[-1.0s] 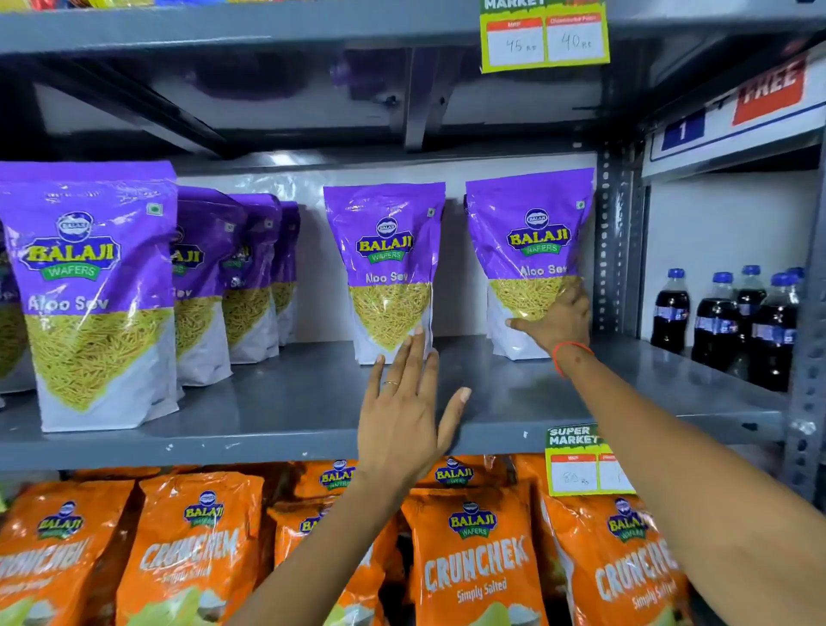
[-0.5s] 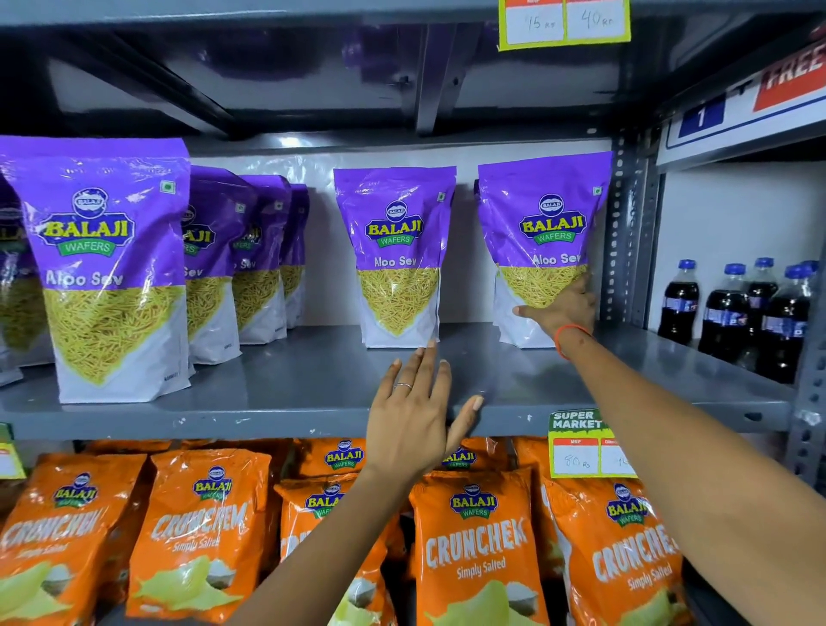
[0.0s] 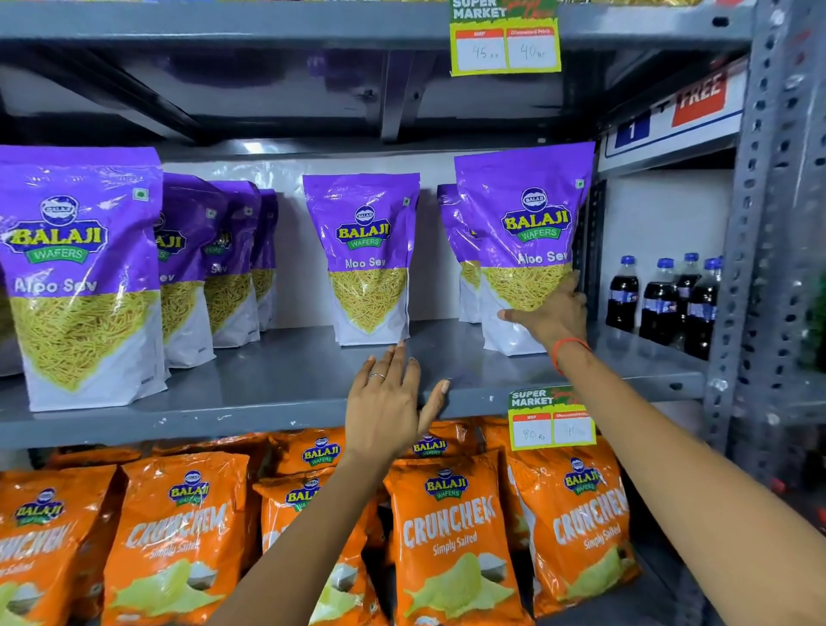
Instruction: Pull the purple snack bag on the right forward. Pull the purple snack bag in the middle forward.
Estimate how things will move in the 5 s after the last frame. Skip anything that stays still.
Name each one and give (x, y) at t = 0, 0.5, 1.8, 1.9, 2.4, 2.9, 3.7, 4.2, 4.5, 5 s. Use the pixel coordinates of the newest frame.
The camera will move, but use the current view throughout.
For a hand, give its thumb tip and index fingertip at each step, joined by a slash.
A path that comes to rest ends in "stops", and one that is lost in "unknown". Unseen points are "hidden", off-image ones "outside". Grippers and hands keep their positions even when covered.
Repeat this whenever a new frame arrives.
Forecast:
purple Aloo Sev snack bag: (525, 248) (558, 248) (574, 248) (575, 249) (573, 248) (589, 250) stops
purple Aloo Sev snack bag: (365, 258) (365, 258) (365, 258) (365, 258) (365, 258) (365, 258) (353, 259) (355, 258) (352, 259) (339, 262)
left hand: (440, 375)/(406, 374) (442, 376)/(408, 380) (444, 377)/(408, 380) (445, 377)/(409, 381) (444, 376)/(409, 380) (401, 367)/(368, 355) (295, 379)/(279, 370) (293, 376)/(279, 368) (294, 378)/(277, 373) (289, 383)/(278, 378)
right hand: (498, 314)/(576, 272) (526, 328)/(622, 278) (538, 313)/(620, 277) (539, 313)/(619, 277) (537, 312)/(615, 276) (444, 299)/(501, 256) (327, 312)/(397, 266) (333, 315)/(400, 272) (330, 320)/(400, 272) (311, 333)/(409, 279)

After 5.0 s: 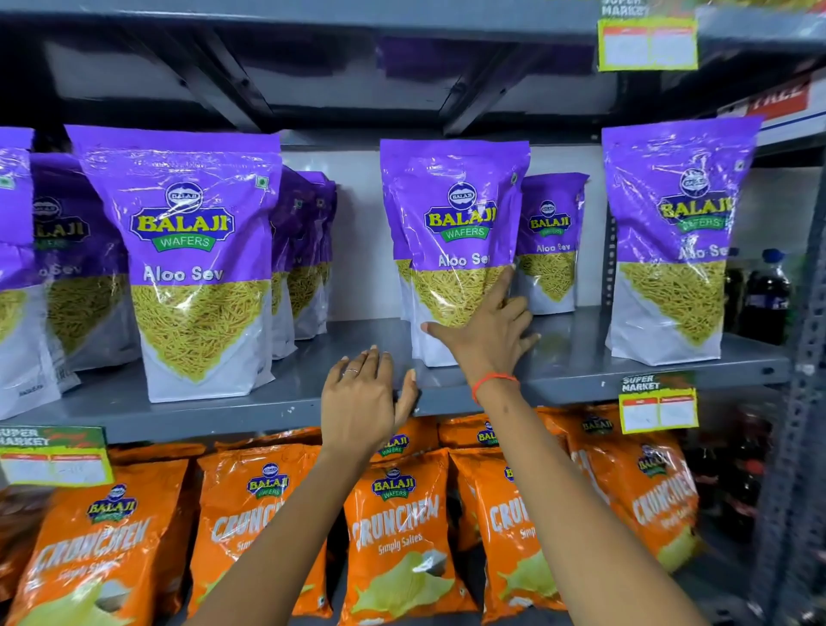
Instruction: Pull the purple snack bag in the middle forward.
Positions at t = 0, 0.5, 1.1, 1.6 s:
right hand: (419, 323)/(515, 270) (426, 329)/(534, 271) (429, 332)/(544, 277) (426, 335)/(538, 284)

